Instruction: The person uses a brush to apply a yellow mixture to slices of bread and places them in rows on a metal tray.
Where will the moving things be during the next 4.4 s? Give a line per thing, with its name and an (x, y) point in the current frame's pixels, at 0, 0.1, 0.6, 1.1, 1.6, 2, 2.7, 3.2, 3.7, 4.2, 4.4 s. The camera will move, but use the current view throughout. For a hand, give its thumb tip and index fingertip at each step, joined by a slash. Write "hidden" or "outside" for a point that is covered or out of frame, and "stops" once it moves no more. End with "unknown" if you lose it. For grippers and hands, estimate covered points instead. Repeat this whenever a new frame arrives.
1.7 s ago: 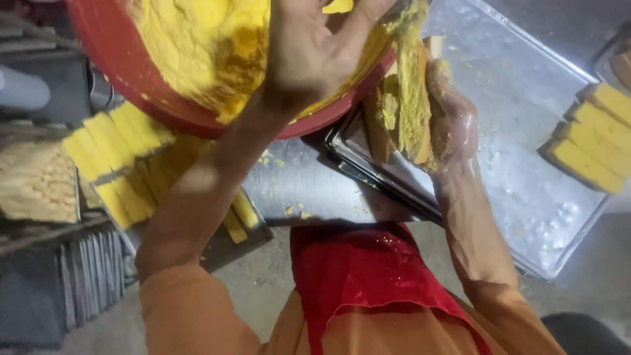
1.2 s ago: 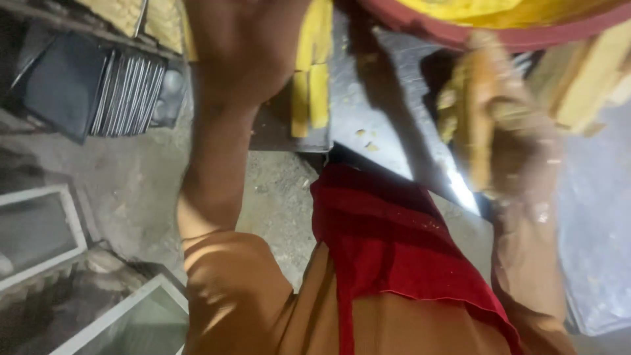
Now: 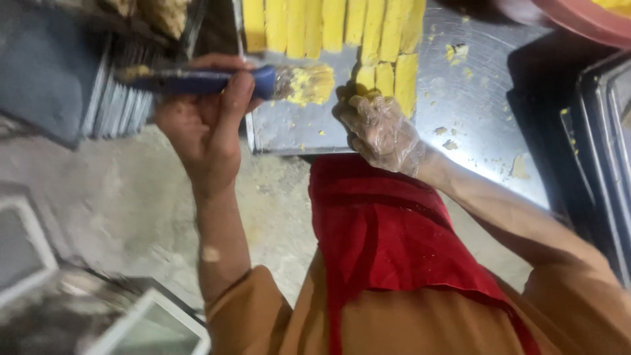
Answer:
blue-handled brush: (232, 81) (245, 86) (399, 54) outside outside outside outside outside outside outside outside
bread slice: (366, 94) (379, 92) (409, 132) stops
left hand: (242, 83)/(236, 74) (250, 80)/(241, 72) (401, 51)/(394, 33) outside outside outside outside outside outside outside outside
right hand: (357, 130)/(337, 113) (356, 129)/(339, 106) outside outside outside outside outside outside outside outside outside

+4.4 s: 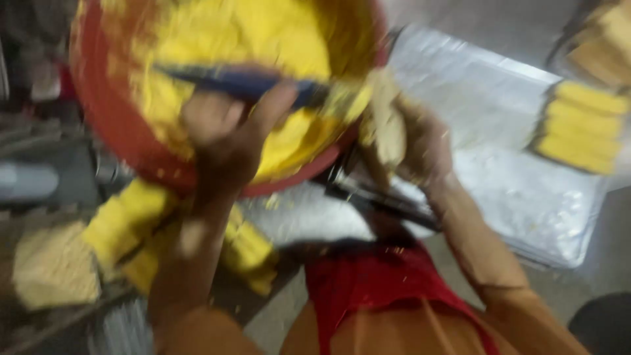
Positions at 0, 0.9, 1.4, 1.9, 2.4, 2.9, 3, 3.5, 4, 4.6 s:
blue-handled brush: (266, 87) (354, 170) (339, 204) (268, 111) (243, 133) (315, 78) (329, 79) (352, 81) (361, 92) (398, 175)
bread slice: (385, 116) (371, 92) (349, 108) (411, 130) (410, 120) (367, 141) (370, 140) (394, 132) (391, 127) (405, 110)
left hand: (282, 96)/(276, 81) (374, 176)/(374, 165) (355, 191)/(352, 183) (262, 96)/(259, 99) (255, 128)/(258, 130) (341, 87)/(339, 76) (360, 83)/(359, 70) (383, 89)/(385, 76) (379, 99)/(384, 94) (405, 155)/(413, 149)
right hand: (400, 103)/(372, 101) (398, 94)/(380, 93) (370, 93)/(353, 91) (401, 128)/(383, 114) (433, 123)/(403, 113) (403, 122)/(370, 103) (405, 123)/(373, 98) (411, 126)/(387, 98) (416, 115)/(388, 106) (426, 97)/(399, 92)

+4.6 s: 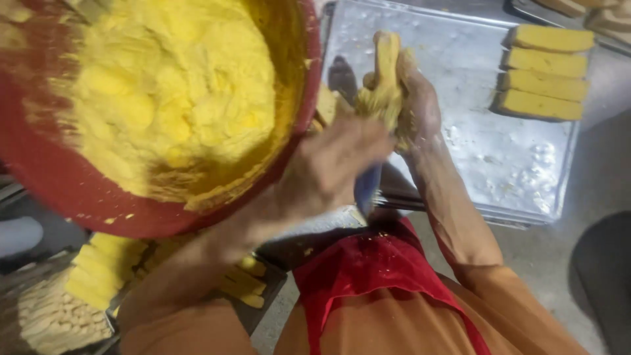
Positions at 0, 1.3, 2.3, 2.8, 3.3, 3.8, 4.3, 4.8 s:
blue-handled brush: (372, 163) (212, 173) (381, 201) (313, 157) (307, 165) (288, 178) (137, 207) (121, 208)
bread slice: (386, 79) (367, 144) (438, 98) (550, 137) (529, 149) (508, 147) (484, 137) (484, 137)
bread slice: hidden hidden hidden (329, 128) (329, 128) (329, 128) (329, 128) (373, 123)
left hand: (378, 139)/(386, 130) (224, 178)/(221, 179) (408, 184)/(413, 171) (341, 155)/(336, 137) (334, 163)/(326, 145) (314, 173)/(302, 152) (150, 198)/(139, 190) (115, 211)/(102, 206)
right hand: (408, 61)/(378, 59) (415, 113)/(391, 100) (439, 93)/(425, 67) (521, 160)/(536, 111) (536, 154)/(538, 145) (504, 164)/(522, 156) (366, 148)/(365, 121) (393, 131)/(380, 96)

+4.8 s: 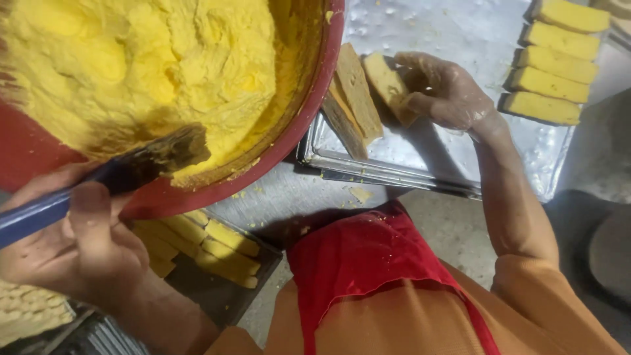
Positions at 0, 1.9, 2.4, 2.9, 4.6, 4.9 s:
blue-handled brush: (104, 182) (131, 138) (316, 120) (353, 170) (141, 151) (226, 67)
bread slice: (389, 89) hidden (351, 78) (359, 50) (405, 64) (393, 70)
left hand: (96, 186)/(76, 179) (146, 135)/(143, 130) (334, 107)/(334, 92) (367, 155)/(368, 143) (129, 137)/(132, 135) (224, 63)/(232, 49)

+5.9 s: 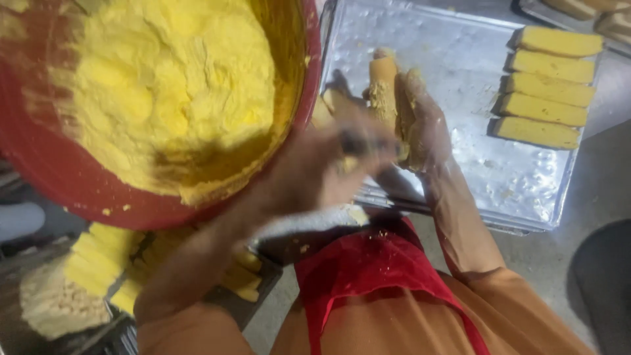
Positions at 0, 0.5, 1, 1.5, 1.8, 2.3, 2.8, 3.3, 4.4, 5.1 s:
blue-handled brush: (367, 143) (255, 83) (260, 190) (93, 311) outside outside (108, 335) (104, 301) (81, 155) (157, 122)
bread slice: (384, 99) (344, 125) (304, 126) (189, 246) (164, 279) (183, 261) (175, 265) (162, 273) stops
bread slice: hidden hidden hidden hidden hidden hidden hidden (324, 102) (396, 105) (377, 98)
left hand: (381, 137)/(390, 124) (277, 93)/(283, 87) (269, 180)/(271, 168) (76, 319)/(72, 311) outside outside/(83, 350) (107, 330)/(102, 327) (104, 299)/(96, 295) (97, 157)/(97, 148) (162, 124)/(164, 122)
right hand: (416, 79)/(386, 76) (363, 92)/(337, 86) (332, 102)/(315, 92) (225, 237)/(207, 208) (195, 263)/(159, 250) (202, 233)/(187, 230) (204, 268)/(177, 262) (325, 110)/(327, 99) (415, 92)/(390, 91) (385, 90)/(367, 73)

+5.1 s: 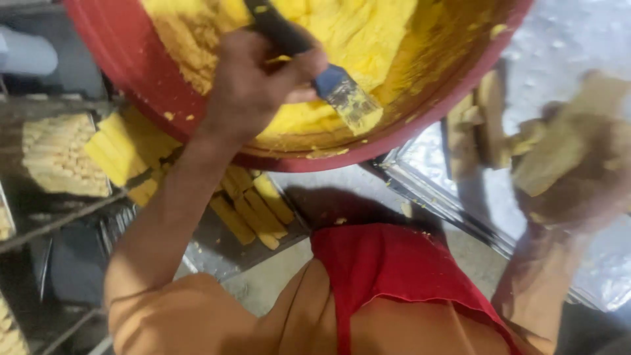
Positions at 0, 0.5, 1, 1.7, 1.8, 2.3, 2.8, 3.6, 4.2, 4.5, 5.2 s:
blue-handled brush: (315, 64) (499, 218) (520, 74) (405, 78) (342, 75) (317, 75) (566, 189) (563, 159) (521, 147) (524, 172) (468, 121)
bread slice: (570, 133) (501, 115) (487, 109) (596, 118) (585, 154) (563, 136) (543, 118) (557, 136) (610, 227) (607, 247) (593, 206)
left hand: (323, 69)/(321, 66) (520, 203)/(541, 183) (527, 113)/(537, 107) (426, 135)/(429, 106) (367, 109)/(359, 95) (328, 79)/(323, 75) (573, 180)/(606, 172) (585, 150)/(593, 141) (541, 164)/(555, 148) (532, 181)/(550, 165) (489, 123)/(476, 102)
right hand: (598, 130)/(567, 98) (549, 106)/(520, 75) (543, 94)/(506, 71) outside/(613, 78) outside/(617, 91) (619, 137)/(586, 110) (591, 113)/(556, 84) (607, 136)/(583, 94) (593, 240)/(625, 196) (579, 257)/outside (584, 230)/outside

